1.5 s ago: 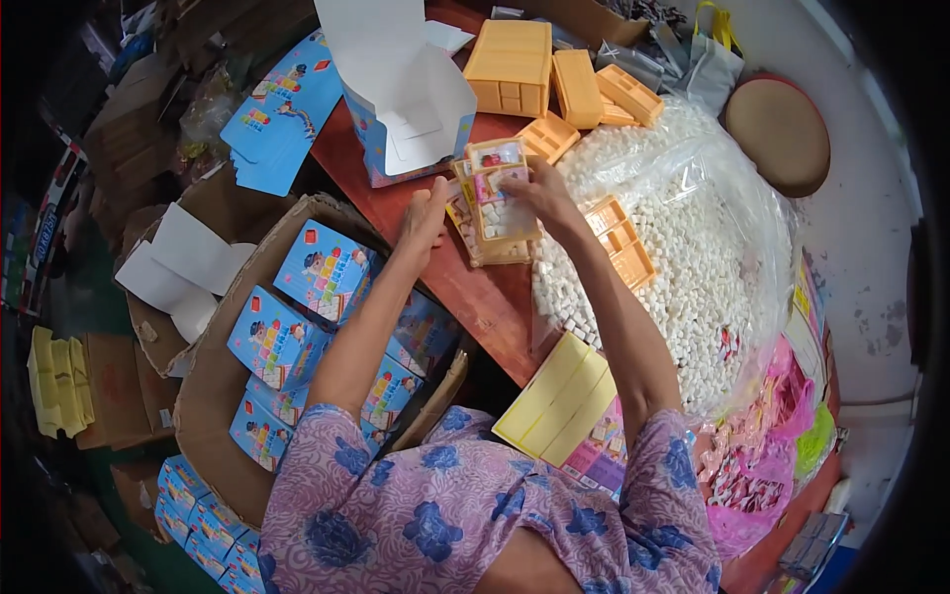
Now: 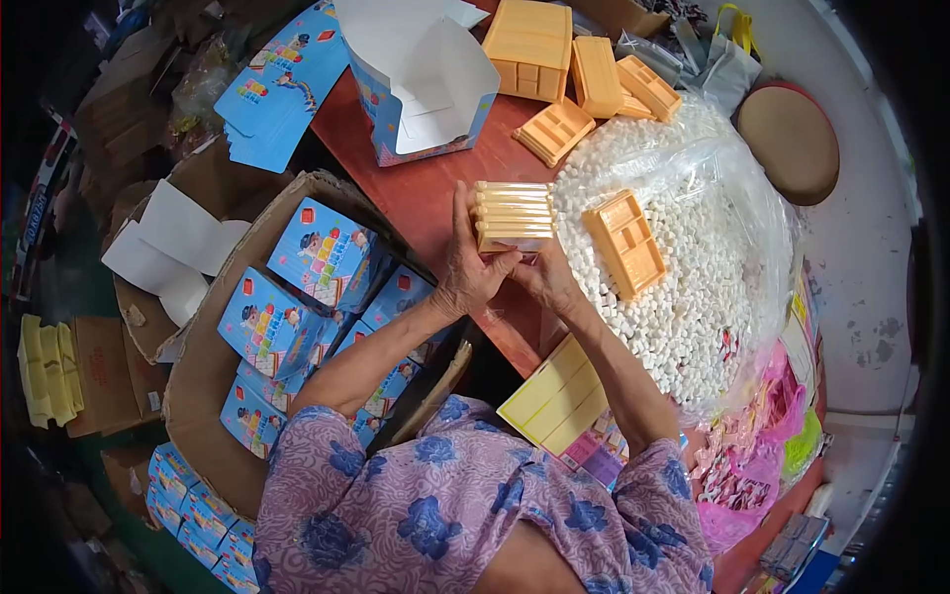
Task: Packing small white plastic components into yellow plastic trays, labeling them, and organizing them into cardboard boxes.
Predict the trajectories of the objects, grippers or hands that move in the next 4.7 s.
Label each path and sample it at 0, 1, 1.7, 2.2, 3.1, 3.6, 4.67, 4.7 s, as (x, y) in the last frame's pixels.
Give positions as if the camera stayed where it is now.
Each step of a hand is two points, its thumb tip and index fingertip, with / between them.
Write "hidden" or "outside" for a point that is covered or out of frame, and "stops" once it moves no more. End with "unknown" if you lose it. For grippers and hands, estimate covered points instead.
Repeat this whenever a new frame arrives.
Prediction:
stack of filled yellow trays: (514, 217) (502, 246) (500, 251) (499, 253) (488, 208) (498, 207) (509, 211) (509, 211)
yellow compartment tray: (628, 244) (628, 244) (628, 244) (628, 244) (628, 234) (627, 235) (655, 276) (655, 275)
left hand: (524, 256)/(459, 187) (514, 284)/(477, 213) (510, 290)/(488, 225) (509, 289)/(490, 226) (501, 185)/(474, 181) (507, 182)/(445, 161) (658, 274)/(642, 260) (657, 272)/(641, 259)
right hand: (498, 269)/(499, 224) (499, 276)/(514, 229) (494, 284)/(509, 232) (495, 279)/(514, 235) (623, 278)/(628, 277) (622, 278)/(627, 281) (665, 301)/(683, 290) (669, 300)/(684, 290)

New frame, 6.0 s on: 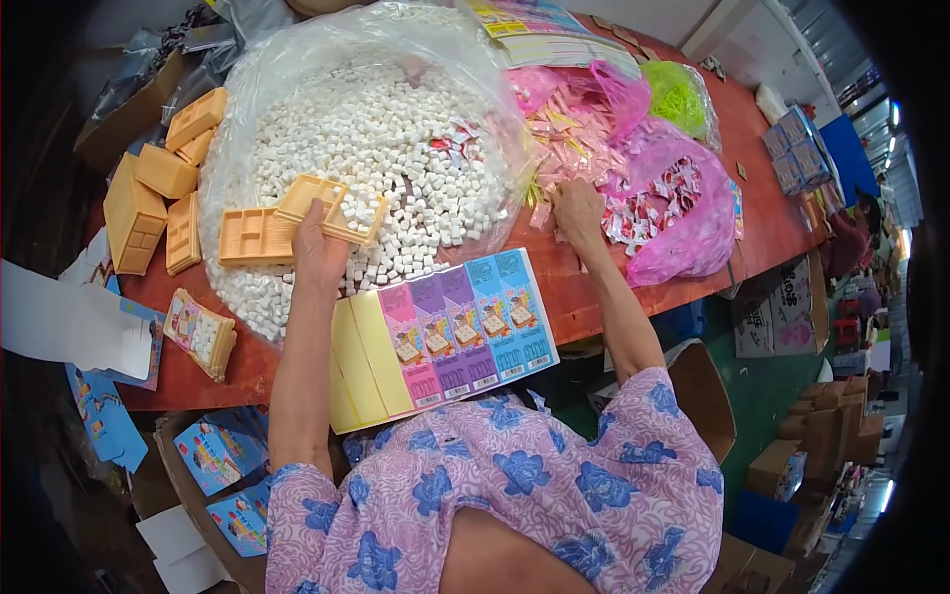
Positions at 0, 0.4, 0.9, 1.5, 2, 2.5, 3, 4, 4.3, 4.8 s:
yellow compartment tray: (332, 208) (341, 209) (370, 217) (360, 216) (363, 216) (348, 214) (346, 224) (367, 237) (366, 240) (318, 287)
small red and white sachet: hidden hidden hidden hidden (349, 185) (337, 187) (341, 196) (359, 202) (357, 204) (302, 256)
small pink packet: (560, 190) (559, 169) (348, 185) (346, 190) hidden hidden hidden hidden hidden hidden
left hand: (317, 199)/(323, 187) (337, 201)/(332, 187) (374, 202)/(368, 180) (362, 208)/(360, 187) (367, 208)/(365, 183) (350, 206)/(348, 181) (350, 221)/(350, 194) (321, 210)/(367, 197) (349, 220)/(367, 206) (318, 278)/(315, 252)
right hand: (560, 193)/(568, 194) (551, 172)/(554, 170) (356, 187)/(355, 185) (443, 147)/(440, 148) (357, 180)/(350, 178) (348, 179)/(339, 173) (386, 114)/(387, 114) (366, 180)/(371, 192) (361, 166)/(363, 167) (405, 274)/(408, 267)

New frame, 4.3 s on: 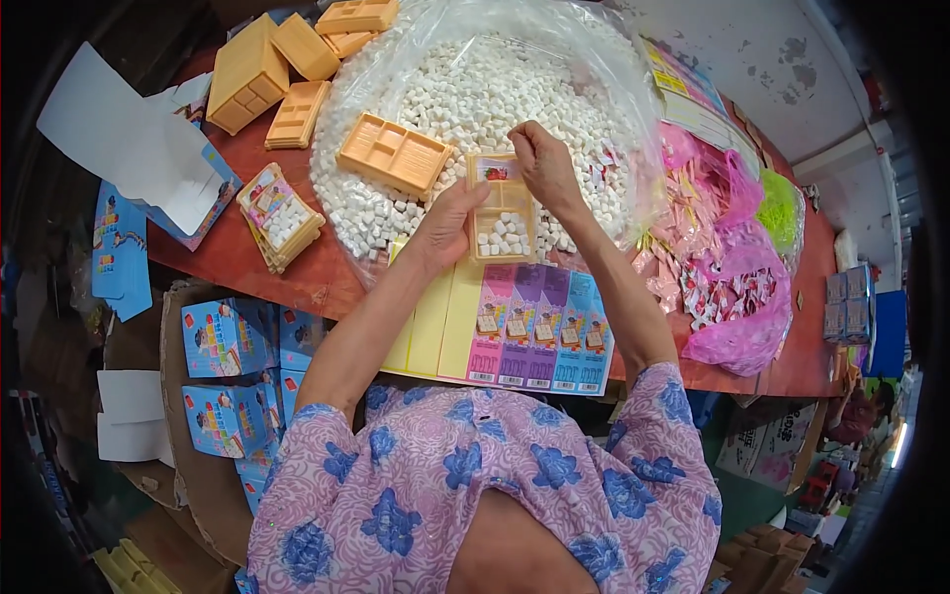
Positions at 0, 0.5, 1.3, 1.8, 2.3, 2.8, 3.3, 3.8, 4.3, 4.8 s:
yellow compartment tray: (502, 208) (435, 227) (452, 240) (447, 246) (478, 234) (477, 246) (472, 256) (483, 251) (454, 231) (336, 213)
pink label sticker: (491, 321) (491, 321) (489, 337) (510, 366) (480, 253) (473, 245) (464, 259) (470, 231) (440, 246) (316, 225)
small red and white sachet: (499, 171) (423, 192) (438, 205) (438, 212) (466, 201) (466, 207) (475, 216) (505, 217) (467, 198) (324, 183)
left hand: (487, 182)/(504, 177) (431, 219)/(435, 195) (448, 234)/(448, 206) (448, 237)/(446, 210) (479, 227)/(486, 201) (450, 225)/(468, 208) (472, 233)/(478, 222) (422, 204)/(415, 200) (441, 251)/(448, 247) (336, 232)/(344, 225)
right hand: (515, 139)/(514, 140) (513, 255)/(517, 250) (509, 281)/(505, 270) (576, 346)/(576, 338) (568, 205)/(571, 197) (529, 223)/(538, 206) (496, 256)/(487, 246) (509, 251)/(492, 243) (471, 244)/(460, 224) (335, 211)/(332, 189)

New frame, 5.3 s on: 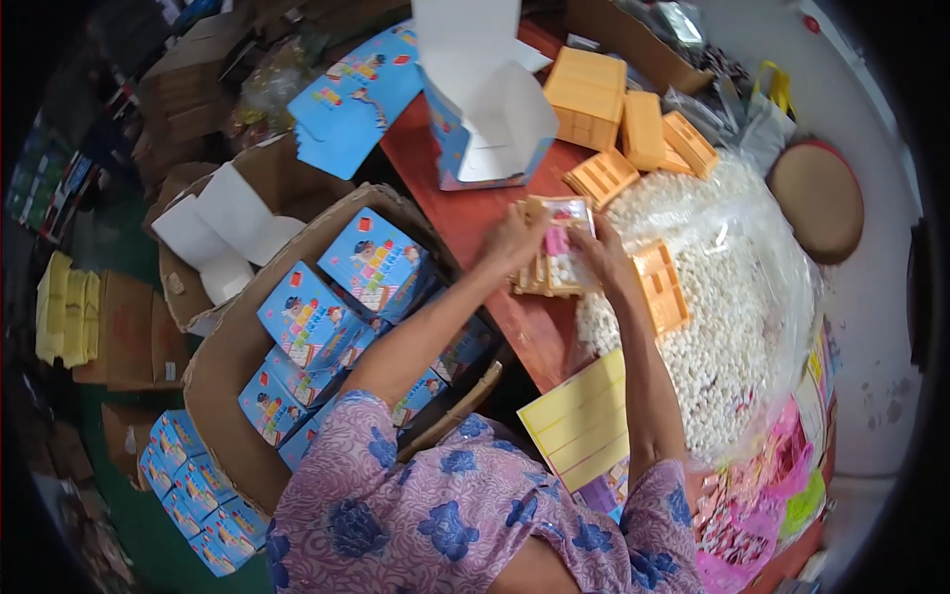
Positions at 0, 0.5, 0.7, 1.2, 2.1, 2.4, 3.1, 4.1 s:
stack of filled yellow trays: (549, 252) (554, 246) (554, 240) (560, 231) (593, 198) (593, 194) (587, 131) (562, 142)
yellow compartment tray: (566, 244) (560, 243) (559, 239) (564, 240) (597, 210) (599, 207) (588, 135) (562, 147)
pink label sticker: (561, 239) (556, 241) (553, 246) (567, 240) (598, 229) (602, 225) (590, 141) hidden
open blue display box with white lid: (490, 131) (490, 131) (490, 131) (490, 131) (490, 131) (490, 131) (503, 122) (548, 176)
small red and white sachet: (564, 214) (558, 211) (561, 208) (566, 203) (578, 191) (586, 183) (555, 115) hidden
left hand: (551, 215)/(521, 218) (567, 222)/(558, 223) (573, 224)/(559, 201) (575, 266)/(548, 213) (598, 204)/(585, 172) (603, 194)/(584, 158) (514, 166)/(452, 139) (529, 220)/(492, 181)
right hand: (577, 232)/(578, 220) (564, 231)/(572, 210) (565, 238)/(584, 196) (556, 272)/(578, 221) (633, 238)/(622, 211) (635, 231)/(623, 212) (625, 145)/(611, 137) (560, 142)/(563, 109)

